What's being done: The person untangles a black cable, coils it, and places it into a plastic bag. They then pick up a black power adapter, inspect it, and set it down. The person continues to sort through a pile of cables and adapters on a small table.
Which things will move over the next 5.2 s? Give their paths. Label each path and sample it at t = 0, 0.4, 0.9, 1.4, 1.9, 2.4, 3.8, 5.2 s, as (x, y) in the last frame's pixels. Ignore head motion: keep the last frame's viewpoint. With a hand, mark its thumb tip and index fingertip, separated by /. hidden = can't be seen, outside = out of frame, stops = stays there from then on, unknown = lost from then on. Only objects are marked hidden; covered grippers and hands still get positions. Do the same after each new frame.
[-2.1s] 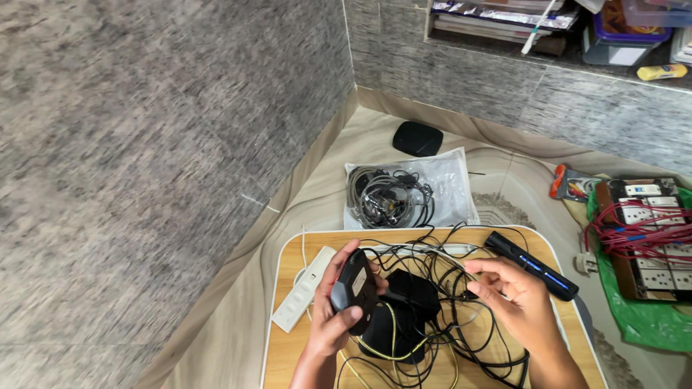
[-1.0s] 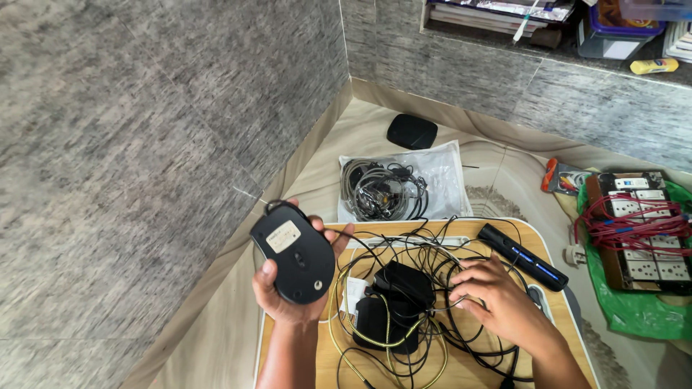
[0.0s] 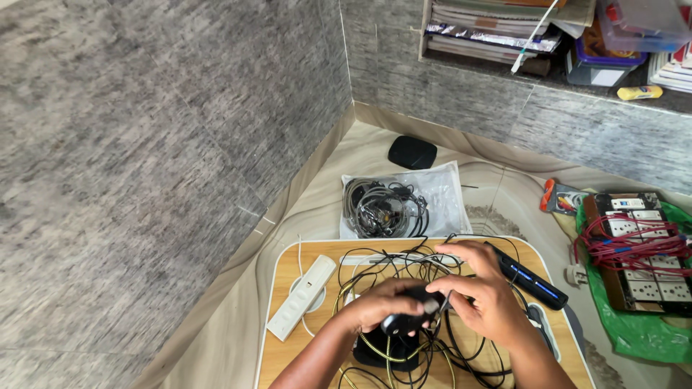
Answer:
black wired computer mouse: (411, 310) (419, 311) (432, 282) (575, 238) (567, 236) (561, 250) (536, 260) hidden
tangle of black cables: (446, 313) (443, 320) (446, 322) (454, 308) (454, 308) (454, 308) (439, 301) (433, 295)
yellow braided cable: (387, 357) (387, 357) (387, 357) (387, 357) (387, 357) (387, 357) (401, 302) (395, 288)
white cable: (446, 300) (426, 298) (509, 314) (473, 295) stops
left hand: (419, 311)/(436, 295) (426, 337)/(441, 310) (420, 299)/(425, 231) (328, 264)/(347, 274) (441, 370)/(447, 350) (380, 322)/(392, 313) (379, 282)/(373, 276) (357, 238)/(355, 234)
right hand: (445, 294)/(433, 286) (425, 287)/(395, 267) (438, 294)/(435, 265) (596, 245)/(584, 228) (589, 244)/(581, 232) (580, 260)/(575, 248) (551, 275)/(558, 242) unknown

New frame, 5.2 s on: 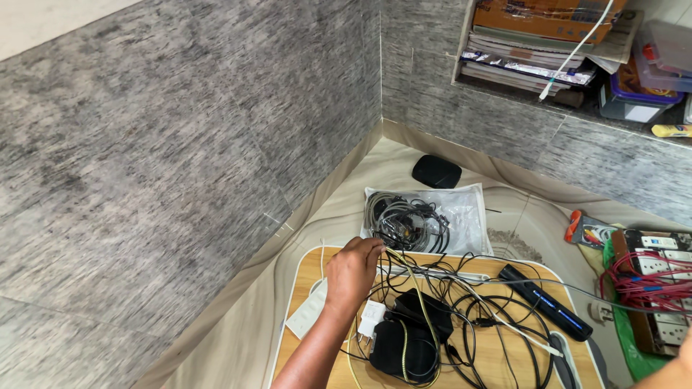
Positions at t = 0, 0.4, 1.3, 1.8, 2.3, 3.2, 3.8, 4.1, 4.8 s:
black wired computer mouse: hidden hidden (630, 230) (671, 168) (586, 236) (435, 356) (429, 281) (417, 289) (328, 231)
yellow braided cable: (417, 297) (418, 297) (411, 299) (412, 311) (412, 311) (396, 309) (425, 325) (425, 318) (415, 336)
left hand: (381, 247)/(380, 243) (372, 255)/(372, 255) (358, 263)/(372, 249) (386, 298)/(379, 277) (377, 310)/(374, 283) (387, 265)/(386, 265) (411, 311)/(406, 310) (409, 304)/(384, 263) (327, 228)/(333, 217)

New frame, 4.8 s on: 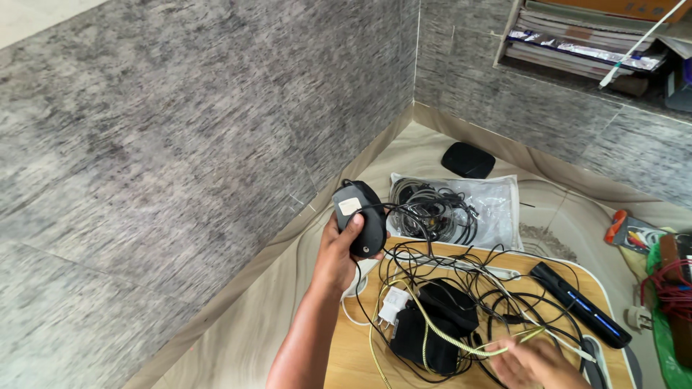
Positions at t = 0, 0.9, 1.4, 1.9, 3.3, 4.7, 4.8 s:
black wired computer mouse: (359, 218) (398, 218) (453, 287) (413, 225) (417, 206) (434, 234) (437, 239)
tangle of black cables: (476, 303) (481, 318) (501, 330) (494, 310) (486, 310) (493, 326) (494, 324)
yellow braided cable: (438, 330) (450, 298) (448, 231) (474, 296) (494, 288) (498, 332) (496, 332)
left hand: (359, 215)/(365, 204) (396, 215)/(407, 198) (455, 288)/(463, 280) (400, 219)/(424, 217) (388, 215)/(405, 192) (420, 243)/(416, 213) (422, 247)/(420, 216)
right hand: (513, 339)/(498, 351) (473, 277)/(468, 290) (485, 238)/(478, 242) (480, 344)/(486, 337) (636, 242)/(615, 251) (456, 323)/(454, 323) (453, 328)/(450, 329)

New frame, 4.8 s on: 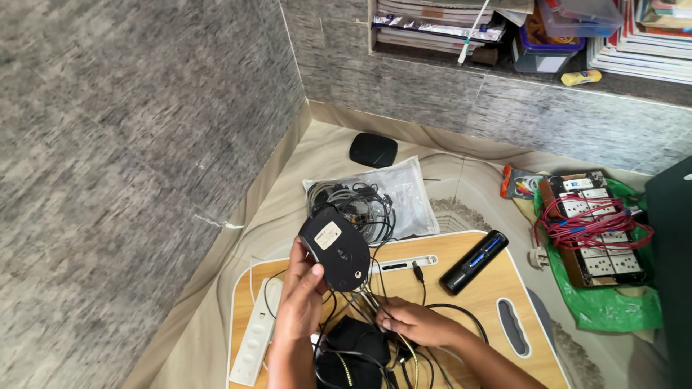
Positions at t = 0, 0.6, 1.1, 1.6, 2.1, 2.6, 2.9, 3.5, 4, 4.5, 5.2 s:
black wired computer mouse: (336, 250) (324, 246) (304, 249) (317, 249) (312, 246) (316, 250) (321, 247) (318, 252) (332, 250) (361, 250) (359, 260)
black flashlight with blue stripe: (474, 263) (448, 254) (422, 297) stops
tangle of black cables: (402, 330) (393, 342) (393, 342) (393, 342) (393, 342) (393, 342) (431, 334) (431, 324) (382, 359) stops
left hand: (318, 267)/(317, 227) (308, 266)/(306, 225) (286, 271)/(287, 227) (298, 269)/(298, 227) (293, 269)/(293, 225) (299, 274)/(296, 226) (304, 274)/(302, 225) (300, 276)/(300, 229) (314, 270)/(317, 227) (341, 265)/(339, 224) (331, 249)/(355, 228)
right hand: (386, 323)/(384, 324) (456, 270)/(459, 230) (412, 239)/(404, 231) (395, 241)/(388, 235) (429, 269)/(428, 261) (462, 299)/(457, 273) (491, 359)/(499, 332) (465, 281)/(449, 273) (478, 243)/(475, 231) (477, 249)/(463, 234) (447, 253)/(456, 231)

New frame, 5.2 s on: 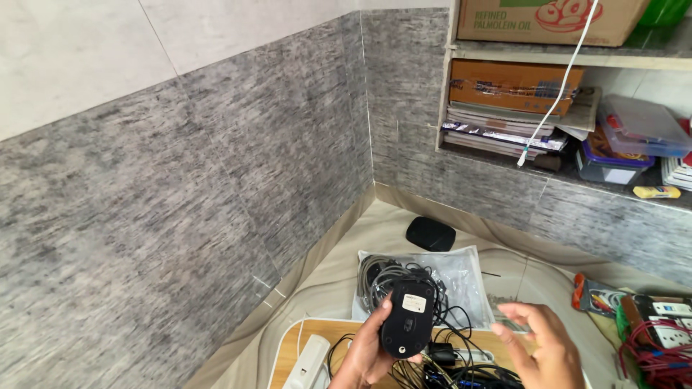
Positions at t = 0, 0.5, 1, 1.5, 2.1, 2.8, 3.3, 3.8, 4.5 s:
black wired computer mouse: (409, 318) (420, 333) (413, 319) (397, 302) (270, 288) (361, 313) (188, 332) (272, 288) (406, 342)
left hand: (385, 302)/(408, 288) (397, 309)/(430, 301) (392, 298)/(422, 297) (375, 286)/(404, 285) (243, 297)/(264, 265) (331, 296)/(379, 279) (164, 351)/(182, 297) (250, 301)/(253, 263) (395, 330)/(420, 315)
right hand: (496, 327)/(506, 307) (453, 331)/(451, 298) (458, 327)/(458, 317) (478, 327)/(481, 318) (595, 301)/(591, 291) (436, 338)/(435, 303) (466, 324)/(461, 319) (494, 358)/(480, 364) (463, 348)/(462, 335)

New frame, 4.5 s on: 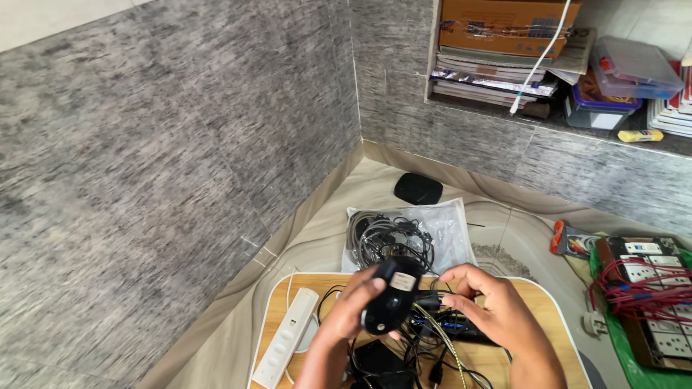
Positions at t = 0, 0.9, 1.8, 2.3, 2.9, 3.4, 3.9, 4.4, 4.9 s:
black wired computer mouse: (391, 294) (211, 265) (290, 267) (260, 254) (390, 282) (375, 254) (369, 248) (373, 254) (399, 254)
left hand: (380, 283)/(406, 269) (182, 274)/(205, 234) (258, 271)/(304, 228) (230, 263)/(257, 224) (365, 277)/(398, 253) (369, 265)/(365, 234) (377, 270)/(348, 238) (374, 271)/(352, 238) (387, 264)/(379, 235)
right hand: (448, 299)/(447, 287) (523, 274)/(525, 255) (449, 286)/(437, 276) (522, 263)/(522, 245) (414, 303)/(414, 267) (448, 280)/(441, 272) (433, 293)/(429, 280) (420, 306)/(419, 296) (420, 313)/(416, 294)

